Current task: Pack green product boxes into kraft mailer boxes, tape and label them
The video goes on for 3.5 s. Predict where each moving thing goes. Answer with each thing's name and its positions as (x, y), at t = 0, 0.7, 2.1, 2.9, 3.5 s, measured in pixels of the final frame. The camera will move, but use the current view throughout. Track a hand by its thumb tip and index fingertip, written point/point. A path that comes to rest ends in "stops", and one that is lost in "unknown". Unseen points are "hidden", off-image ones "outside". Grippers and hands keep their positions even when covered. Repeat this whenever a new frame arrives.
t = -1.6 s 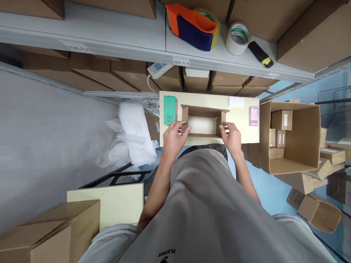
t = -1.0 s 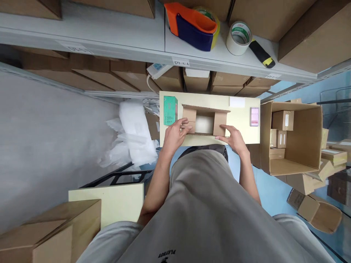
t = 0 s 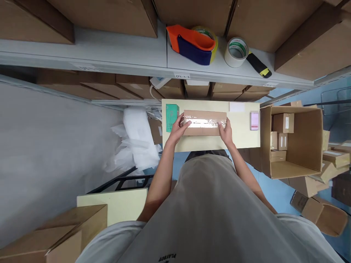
small kraft mailer box: (205, 123) (207, 115) (205, 111) stops
left hand: (192, 120)/(186, 113) (191, 111)/(186, 104) (192, 110)/(187, 107) stops
right hand: (219, 121)/(223, 115) (223, 113)/(227, 104) (213, 137)/(210, 132) (213, 138)/(210, 137) (237, 158)/(235, 162)

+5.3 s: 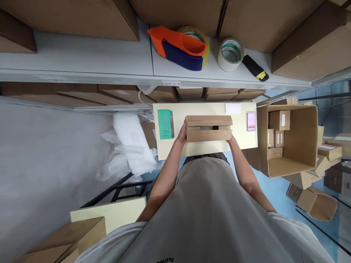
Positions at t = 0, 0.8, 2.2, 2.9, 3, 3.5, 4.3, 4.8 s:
small kraft mailer box: (208, 129) (204, 120) (205, 131) stops
left hand: (189, 127)/(194, 128) (183, 109)/(185, 111) (191, 123)/(189, 121) stops

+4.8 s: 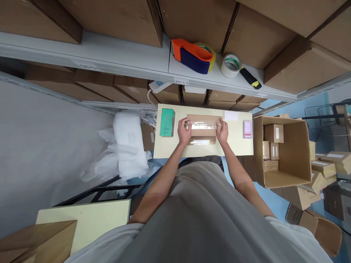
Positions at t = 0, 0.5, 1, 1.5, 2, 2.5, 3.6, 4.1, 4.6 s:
orange and blue tape dispenser: (194, 56) (194, 56) (194, 56) (190, 56) (202, 107) (209, 123) (203, 141) stops
left hand: (191, 121)/(190, 121) (190, 121)/(190, 121) (186, 113)/(188, 114) (187, 79)/(189, 81) (192, 125)/(195, 128) (202, 139)/(199, 136) (193, 136)/(189, 131) (200, 134)/(194, 136) (198, 134)/(193, 136)
right hand: (218, 124)/(219, 119) (218, 124)/(219, 119) (218, 111)/(219, 105) (197, 68)/(198, 58) (199, 120)/(201, 114) (203, 136)/(203, 128) (201, 152)/(200, 142) stops

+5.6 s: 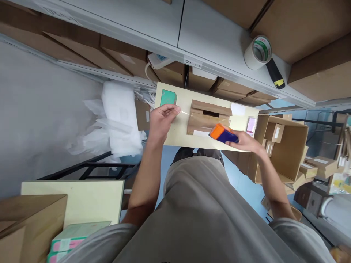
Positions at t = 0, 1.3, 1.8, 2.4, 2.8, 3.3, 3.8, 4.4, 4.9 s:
orange and blue tape dispenser: (224, 135) (220, 118) (220, 119) (222, 119) (219, 120) (246, 125) (234, 126) (236, 127) (236, 129)
left hand: (181, 108)/(177, 110) (189, 114)/(187, 115) (193, 113)/(191, 113) (192, 112)/(190, 111) (189, 112)/(188, 112) (187, 112)/(187, 112) unknown
right hand: (223, 143)/(227, 140) (215, 120)/(227, 122) (215, 126)/(224, 124) (213, 124)/(224, 123) (212, 126)/(219, 121) (243, 129)/(250, 132) (230, 128)/(230, 127) (232, 131)/(233, 126) (218, 118)/(226, 119)

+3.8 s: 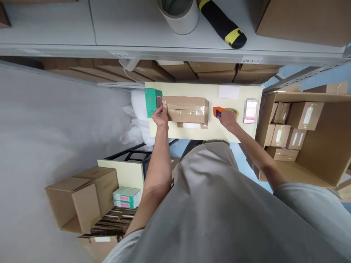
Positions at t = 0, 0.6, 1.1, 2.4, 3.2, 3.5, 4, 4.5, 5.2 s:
small kraft mailer box: (185, 112) (185, 112) (187, 112) (177, 105) (177, 116) (180, 116) (181, 118) (183, 122) (166, 132)
right hand: (218, 117)/(221, 116) (218, 120)/(222, 113) (193, 107)/(209, 107) (197, 123)/(201, 121) (202, 112)/(202, 112) (206, 123)/(205, 125) (190, 118)/(198, 107) (190, 123)/(197, 106) (190, 139)/(191, 140)

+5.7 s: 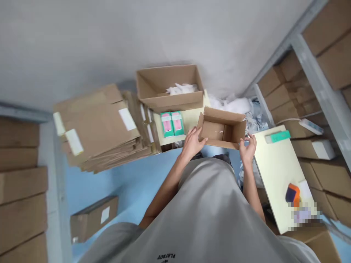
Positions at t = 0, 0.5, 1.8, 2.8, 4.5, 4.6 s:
small kraft mailer box: (222, 129) (188, 117) (186, 117) stops
left hand: (207, 139)/(203, 127) (179, 131)/(173, 124) (172, 119)/(172, 112) (168, 118)/(169, 113) stops
right hand: (242, 139)/(242, 141) (210, 116)/(211, 119) (190, 95)/(189, 95) (168, 96)/(169, 97) stops

